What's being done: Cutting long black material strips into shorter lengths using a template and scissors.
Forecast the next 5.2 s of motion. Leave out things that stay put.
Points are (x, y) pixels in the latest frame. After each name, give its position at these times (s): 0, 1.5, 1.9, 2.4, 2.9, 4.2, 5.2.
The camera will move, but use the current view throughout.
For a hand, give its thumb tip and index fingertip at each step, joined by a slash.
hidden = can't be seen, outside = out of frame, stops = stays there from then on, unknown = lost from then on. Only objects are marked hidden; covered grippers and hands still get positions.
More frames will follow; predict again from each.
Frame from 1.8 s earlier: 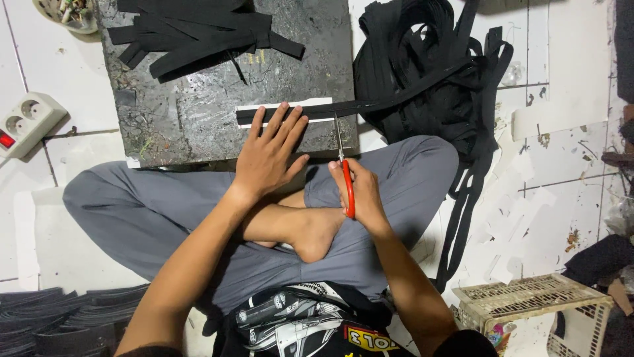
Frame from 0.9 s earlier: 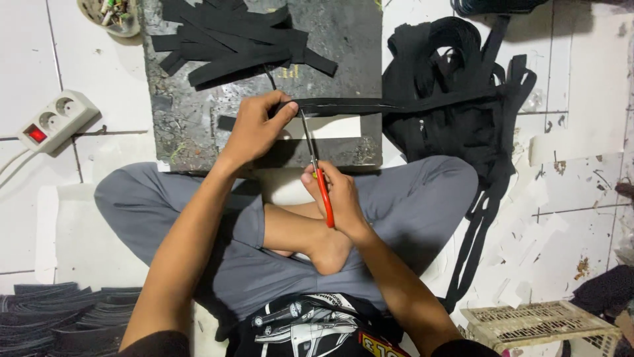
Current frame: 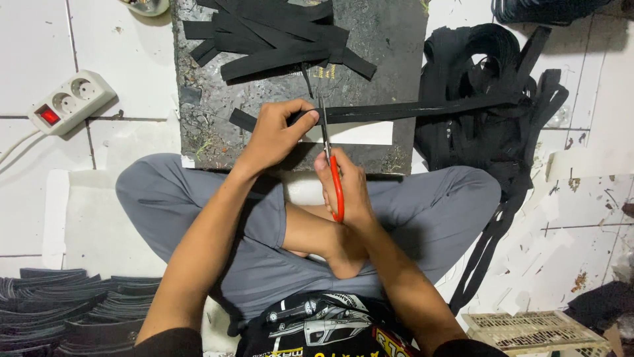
red and yellow handled scissors: (330, 161) (357, 146) (367, 53) (374, 53) stops
long black strip: (381, 112) (393, 107) (393, 107) (388, 116) (398, 139) (421, 151) (422, 154)
short black strip piece: (266, 123) (262, 60) (272, 58) (283, 53) stops
left hand: (315, 116)/(313, 117) (319, 57)/(324, 31) (294, 100)/(293, 81) (315, 100)/(312, 62) (303, 120)/(306, 103) (354, 173)/(352, 134) (357, 177)/(357, 135)
right hand: (318, 160)/(318, 166) (344, 154)/(352, 142) (381, 75)/(384, 44) (371, 109)/(369, 91) (368, 128)/(372, 122) (399, 134)/(407, 130) (409, 132)/(417, 126)

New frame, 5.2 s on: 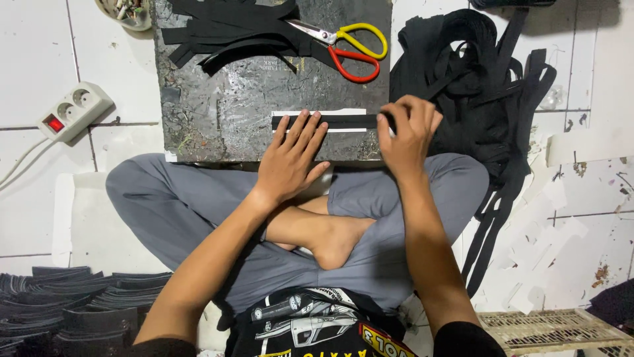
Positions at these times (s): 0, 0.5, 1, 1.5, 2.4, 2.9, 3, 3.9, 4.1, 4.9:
red and yellow handled scissors: (341, 44) (341, 44) (341, 44) (341, 44) (338, 43) (367, 92) (379, 148) (367, 174) (366, 176) (340, 170)
long black strip: (352, 121) (350, 121) (358, 122) (360, 122) (346, 124) (359, 123) (365, 123) (378, 122) (376, 123) (364, 99)
left hand: (329, 164)/(324, 122) (344, 166)/(333, 120) (360, 162)/(350, 113) (359, 161)/(350, 114) (359, 161)/(352, 116) (357, 162)/(352, 115) (358, 161)/(353, 114) (359, 159)/(354, 115) (358, 159)/(353, 115) (314, 106)/(316, 92)
right hand: (378, 117)/(384, 110) (359, 126)/(362, 120) (357, 126)/(360, 119) (368, 124)/(368, 119) (363, 73)/(363, 60) (377, 120)/(376, 81) (373, 168)/(369, 138) (355, 176)/(357, 184) (354, 173)/(355, 183) (326, 170)/(331, 175)

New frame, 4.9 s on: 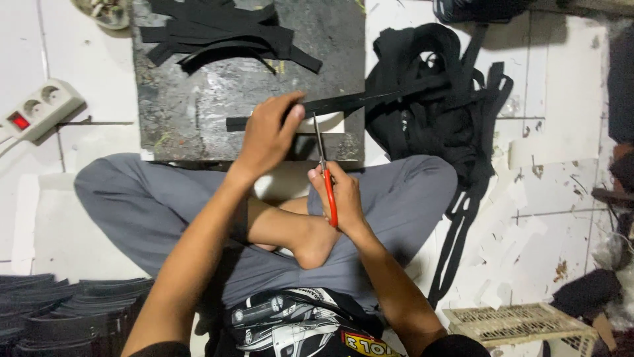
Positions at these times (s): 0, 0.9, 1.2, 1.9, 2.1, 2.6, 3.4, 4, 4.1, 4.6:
red and yellow handled scissors: (325, 173) (274, 155) (274, 154) (276, 159) (275, 158) (276, 157) (307, 128) (320, 49) (326, 52) (326, 52)
long black strip: (347, 102) (299, 102) (302, 104) (308, 104) (308, 104) (308, 105) (300, 99) (300, 99) (298, 104) (307, 114)
short black strip piece: hidden hidden hidden hidden hidden (241, 123) (220, 56) (235, 67) stops
left hand: (299, 110)/(301, 96) (253, 110)/(254, 110) (252, 115)/(253, 115) (257, 121)/(258, 121) (256, 118)/(257, 118) (257, 120)/(257, 122) (256, 46)/(251, 40) (284, 138)/(280, 111) (285, 137)/(281, 112) (282, 143)/(280, 116)
right hand: (312, 172)/(317, 177) (260, 152)/(264, 162) (259, 152)/(265, 161) (264, 155)/(270, 170) (259, 155)/(266, 167) (264, 158)/(270, 172) (294, 142)/(309, 120) (329, 77)/(325, 62) (325, 104)/(322, 93) (322, 123)/(319, 112)

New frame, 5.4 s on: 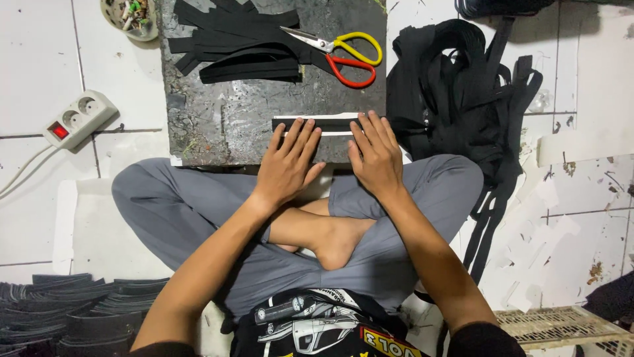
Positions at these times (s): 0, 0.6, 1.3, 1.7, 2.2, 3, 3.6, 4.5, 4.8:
red and yellow handled scissors: (339, 53) (339, 53) (339, 53) (339, 53) (339, 53) (339, 53) (339, 53) (384, 113) (369, 179)
long black strip: (339, 125) (338, 125) (359, 125) (356, 125) (365, 126) (366, 126) (363, 124) (368, 121) (380, 124)
left hand: (324, 164)/(316, 128) (323, 165)/(316, 127) (355, 166)/(353, 121) (353, 165)/(351, 121) (354, 168)/(351, 122) (352, 166)/(352, 121) (349, 169)/(351, 121) stops
right hand: (351, 144)/(353, 125) (354, 145)/(357, 124) (357, 144)/(359, 124) (357, 144)/(359, 124) (368, 141)/(370, 124) (368, 143)/(370, 127) (373, 126)/(378, 109) (374, 139)/(379, 107) (359, 183)/(359, 177)

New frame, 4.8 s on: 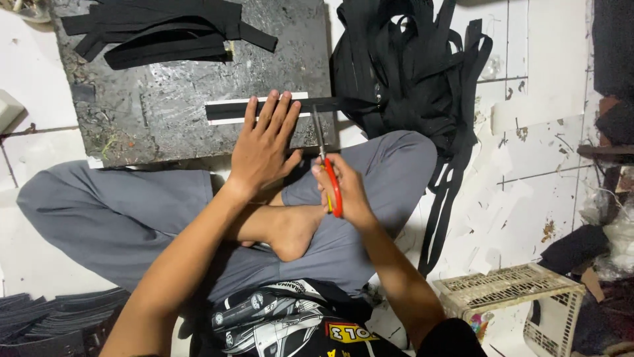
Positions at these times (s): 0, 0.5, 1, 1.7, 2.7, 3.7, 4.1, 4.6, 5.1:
red and yellow handled scissors: (325, 164) (322, 164) (318, 162) (304, 154) (237, 143) (242, 145) (242, 146) (244, 147) (246, 148)
long black strip: (322, 104) (319, 104) (319, 105) (288, 92) (223, 69) stops
left hand: (299, 152)/(296, 101) (300, 152)/(296, 101) (299, 152)/(295, 102) (266, 107)/(255, 68) (203, 97)/(206, 99) (209, 104)/(212, 106) stops
right hand: (315, 169)/(316, 162) (310, 170)/(312, 170) (304, 161)/(306, 165) (290, 161)/(295, 160) (224, 146)/(222, 146) (227, 144)/(225, 147) (220, 147)/(228, 154) (223, 149)/(230, 155) (224, 153)/(228, 155)

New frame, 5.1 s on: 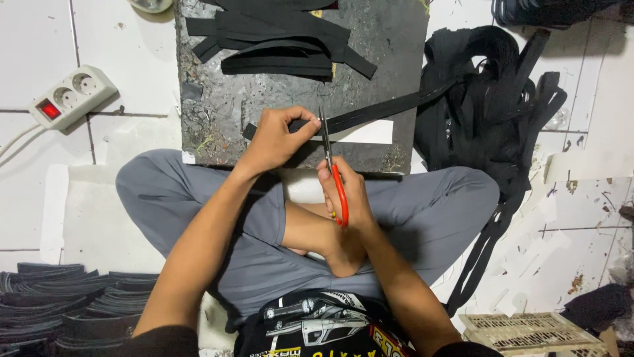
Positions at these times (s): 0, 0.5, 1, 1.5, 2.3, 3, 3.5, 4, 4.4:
red and yellow handled scissors: (331, 167) (334, 168) (359, 138) (366, 59) (371, 55) stops
long black strip: (376, 111) (379, 115) (379, 115) (379, 115) (370, 136) (379, 141) (400, 143) (411, 145) (411, 145)
short black strip piece: (289, 126) (288, 123) (281, 72) (300, 79) stops
left hand: (317, 124)/(314, 122) (314, 118)/(311, 119) (320, 58)/(315, 49) (298, 106)/(299, 83) (320, 139)/(319, 123) (315, 133)/(311, 128) (383, 174)/(385, 134) (387, 177)/(391, 134) (385, 180)/(396, 135)
right hand: (321, 171)/(319, 172) (324, 168)/(320, 178) (348, 151)/(360, 132) (376, 78)/(374, 51) (334, 136)/(338, 132) (393, 146)/(395, 129) (387, 151)/(395, 129) (393, 153)/(404, 134) (392, 155)/(398, 134)

